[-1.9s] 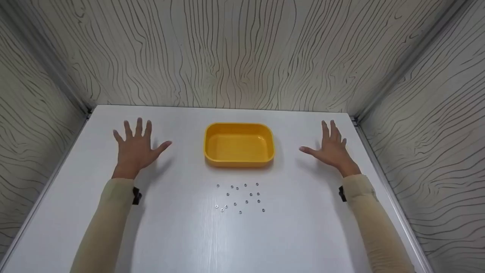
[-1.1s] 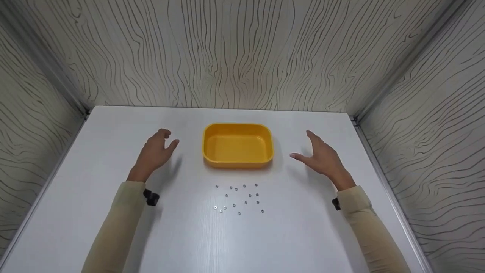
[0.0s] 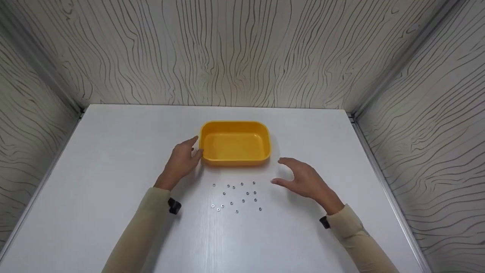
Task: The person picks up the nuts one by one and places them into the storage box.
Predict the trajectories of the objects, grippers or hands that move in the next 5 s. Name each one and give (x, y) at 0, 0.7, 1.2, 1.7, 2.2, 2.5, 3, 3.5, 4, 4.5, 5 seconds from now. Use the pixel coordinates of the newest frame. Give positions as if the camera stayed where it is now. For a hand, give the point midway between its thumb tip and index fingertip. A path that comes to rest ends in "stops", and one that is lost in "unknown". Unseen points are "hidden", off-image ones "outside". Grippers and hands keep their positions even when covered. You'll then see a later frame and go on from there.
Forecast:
right hand: (281, 177) (268, 199) (264, 212) (266, 218) (268, 219) (267, 219) (267, 219) (265, 218) (265, 217) (261, 220) (261, 214)

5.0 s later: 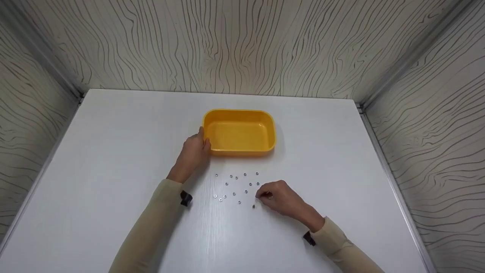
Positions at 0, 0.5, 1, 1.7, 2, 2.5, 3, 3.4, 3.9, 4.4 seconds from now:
small silver nut: (253, 206) (253, 206) hidden hidden hidden hidden hidden hidden hidden (246, 190)
right hand: (264, 206) (248, 230) (243, 260) (249, 265) (250, 269) (247, 266) (250, 264) (244, 261) (247, 227) (255, 196)

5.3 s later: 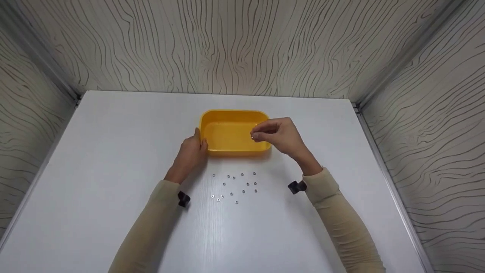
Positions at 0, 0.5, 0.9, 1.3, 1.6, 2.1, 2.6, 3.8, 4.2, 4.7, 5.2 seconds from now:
small silver nut: (252, 136) (251, 126) (252, 127) (254, 129) (252, 137) stops
right hand: (258, 141) (258, 132) (259, 129) (262, 129) (262, 131) (264, 144) (260, 181) (261, 202) stops

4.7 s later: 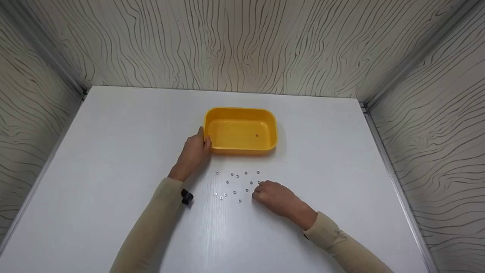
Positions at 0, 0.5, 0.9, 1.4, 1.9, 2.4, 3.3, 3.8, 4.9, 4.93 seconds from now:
small silver nut: hidden hidden hidden hidden hidden (261, 150) (260, 125) (262, 127) (259, 140) (259, 140)
right hand: (264, 202) (263, 203) (262, 203) (264, 195) (264, 181) (269, 157) (268, 129) (268, 132) (269, 152) (268, 153)

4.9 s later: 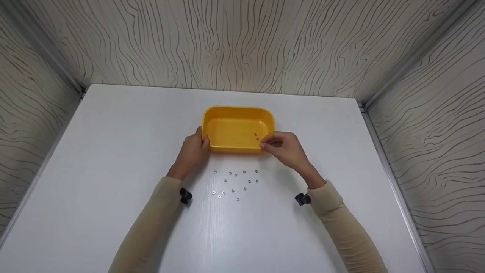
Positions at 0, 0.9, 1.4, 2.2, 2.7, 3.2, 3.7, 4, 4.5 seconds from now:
small silver nut: (257, 181) (257, 181) hidden hidden hidden hidden hidden hidden (258, 162)
right hand: (266, 152) (263, 181) (261, 190) (263, 192) (263, 193) (263, 193) (263, 191) (264, 185) (264, 168)

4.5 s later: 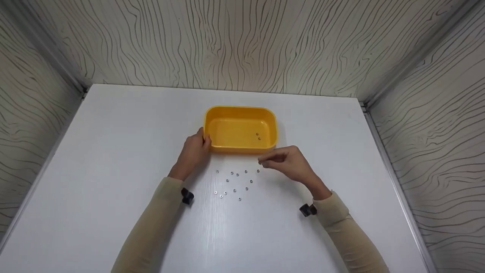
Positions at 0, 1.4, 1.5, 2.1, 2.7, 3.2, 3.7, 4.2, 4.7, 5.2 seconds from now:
small silver nut: (260, 162) (268, 126) (268, 126) (267, 126) (261, 141) stops
right hand: (266, 168) (276, 130) (276, 129) (274, 129) (270, 130) (268, 150) (264, 169) (263, 181) stops

